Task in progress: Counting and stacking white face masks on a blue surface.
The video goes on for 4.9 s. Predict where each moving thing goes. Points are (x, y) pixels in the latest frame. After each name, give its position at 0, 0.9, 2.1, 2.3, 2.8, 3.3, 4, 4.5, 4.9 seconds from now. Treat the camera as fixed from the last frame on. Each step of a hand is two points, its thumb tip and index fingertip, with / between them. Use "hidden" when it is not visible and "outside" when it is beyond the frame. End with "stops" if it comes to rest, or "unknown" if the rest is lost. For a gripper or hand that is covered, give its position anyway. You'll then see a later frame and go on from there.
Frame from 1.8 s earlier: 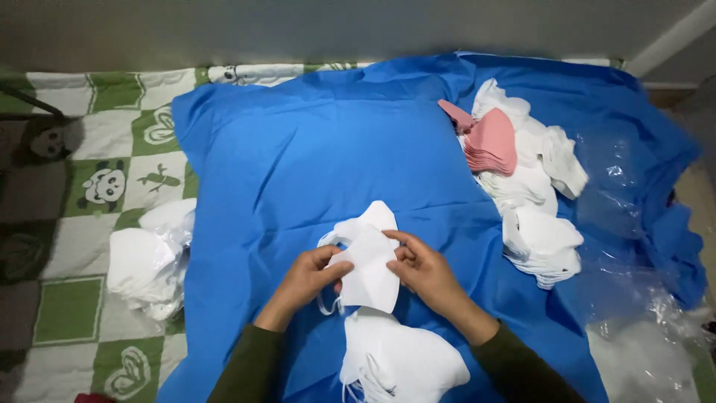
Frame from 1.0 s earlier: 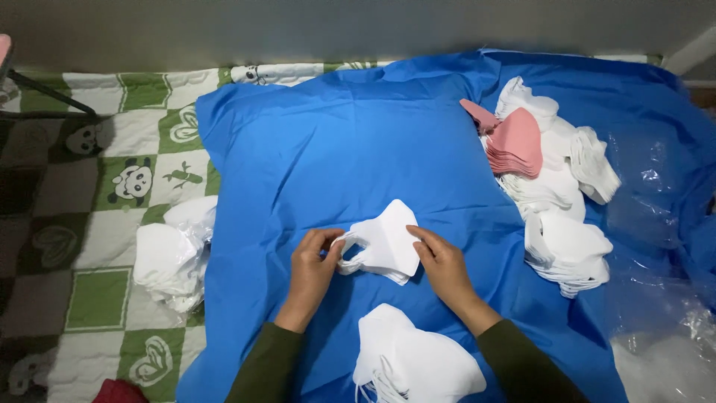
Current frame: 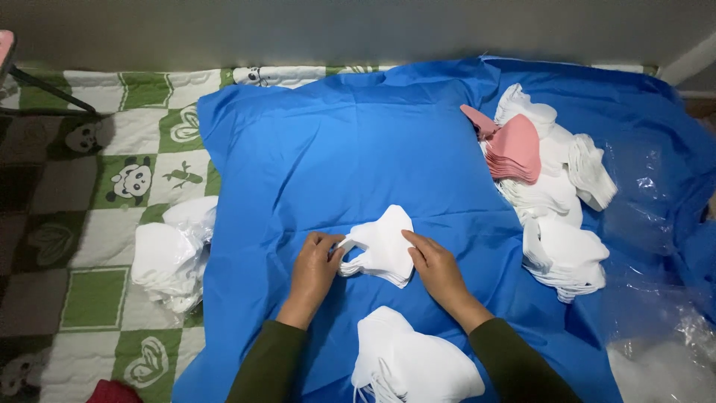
white face mask: (436, 367) (436, 367) (420, 373) (418, 392) (385, 286) (383, 237) stops
stack of white face masks: (384, 250) (384, 250) (384, 250) (384, 250) (384, 250) (384, 250) (384, 250) (384, 250) (360, 257)
left hand: (340, 252)/(342, 239) (329, 232)/(323, 214) (338, 241)/(342, 228) (352, 256)/(362, 249) (370, 282)/(374, 279) (339, 244)/(336, 230) (339, 241)/(338, 232) (341, 252)/(335, 227) (352, 245)/(338, 227)
right hand: (412, 249)/(404, 230) (423, 335)/(422, 319) (432, 375)/(422, 365) (420, 374)/(413, 375) (432, 288)/(416, 269) (416, 249)/(411, 229) (407, 251)/(399, 235) (407, 253)/(403, 235) (396, 249)/(424, 222)

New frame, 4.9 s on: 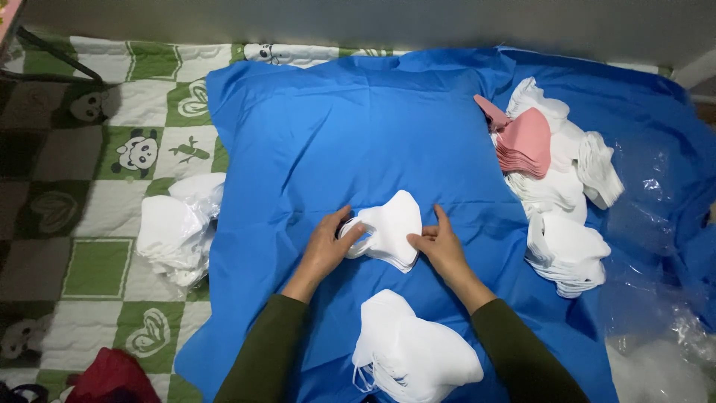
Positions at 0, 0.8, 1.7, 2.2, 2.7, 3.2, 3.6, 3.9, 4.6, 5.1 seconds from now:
stack of white face masks: (390, 234) (386, 238) (384, 244) (384, 244) (382, 242) (379, 244) stops
left hand: (364, 229)/(349, 211) (362, 255)/(365, 208) (388, 262)/(376, 224) (385, 261)/(377, 224) (382, 256)/(376, 225) (386, 260)/(376, 228) (386, 257)/(376, 228) (389, 257)/(378, 230) (383, 256)/(378, 231) (382, 252)/(382, 233)
right hand: (407, 236)/(435, 210) (399, 253)/(397, 226) (399, 270)/(407, 218) (387, 277)/(402, 223) (391, 272)/(403, 223) (393, 281)/(396, 224) (400, 276)/(413, 218) (400, 276)/(414, 222) (389, 276)/(402, 225) (400, 272)/(404, 216)

